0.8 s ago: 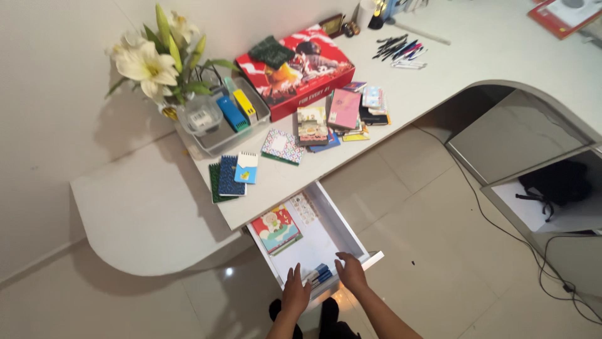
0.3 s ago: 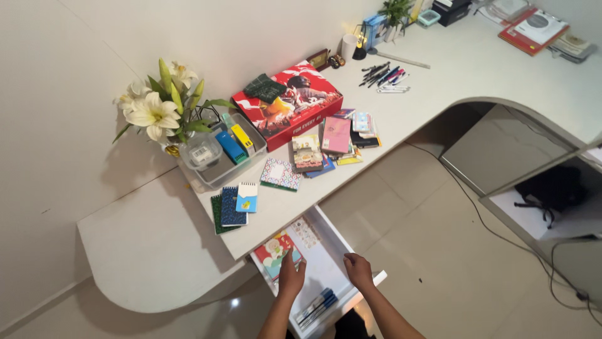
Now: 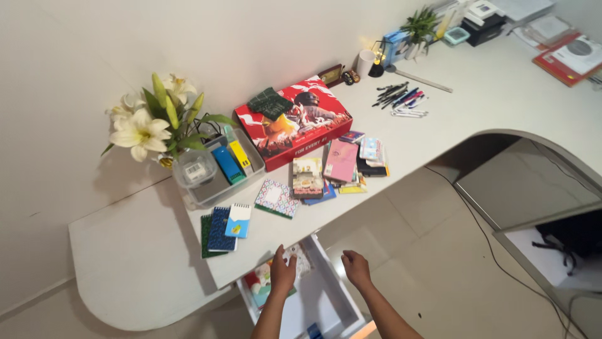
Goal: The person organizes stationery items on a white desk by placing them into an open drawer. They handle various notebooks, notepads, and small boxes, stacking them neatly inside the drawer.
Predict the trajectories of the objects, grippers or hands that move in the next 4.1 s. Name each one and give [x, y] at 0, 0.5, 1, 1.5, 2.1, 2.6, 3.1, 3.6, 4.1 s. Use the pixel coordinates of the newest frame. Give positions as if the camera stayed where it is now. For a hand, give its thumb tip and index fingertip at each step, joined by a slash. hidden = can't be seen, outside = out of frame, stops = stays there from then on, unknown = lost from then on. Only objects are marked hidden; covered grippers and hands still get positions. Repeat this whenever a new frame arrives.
ramen noodles cover notebook: [308, 177] [305, 172] [290, 187] [268, 195] stops
blue and white Doraemon notebook: hidden hidden [311, 176] [301, 183] [312, 181] [304, 202] [287, 262] [265, 310] [288, 331]
left hand: [296, 253]/[281, 243] [299, 188]/[286, 184] [284, 200]/[282, 201] [263, 210]/[260, 212] [287, 204]/[279, 201] [263, 193]/[280, 187] [253, 262]/[254, 233] [242, 320]/[226, 294] outside/[265, 333]
right hand: [340, 252]/[342, 247] [328, 196]/[329, 185] [322, 197]/[323, 187] [318, 195]/[322, 195] [331, 191]/[331, 190] [338, 212]/[337, 209] [322, 265]/[321, 243] [294, 327]/[291, 298] [312, 327]/[312, 323]

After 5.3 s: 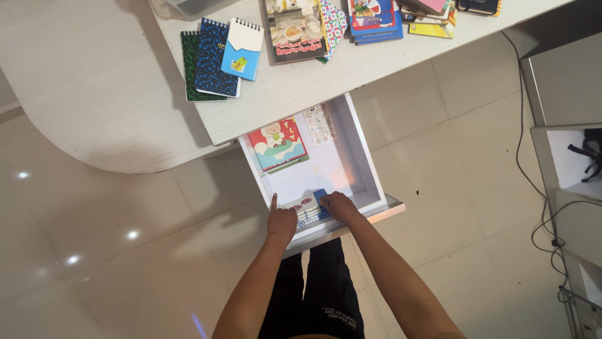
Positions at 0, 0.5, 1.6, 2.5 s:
blue and white Doraemon notebook: [305, 205] [305, 205] [307, 236] hidden
left hand: [288, 215]/[288, 220] [292, 218]/[292, 210] [284, 245]/[289, 233] [341, 161]/[337, 160]
right hand: [321, 203]/[322, 201] [318, 194]/[327, 198] [322, 232]/[328, 219] [397, 146]/[390, 155]

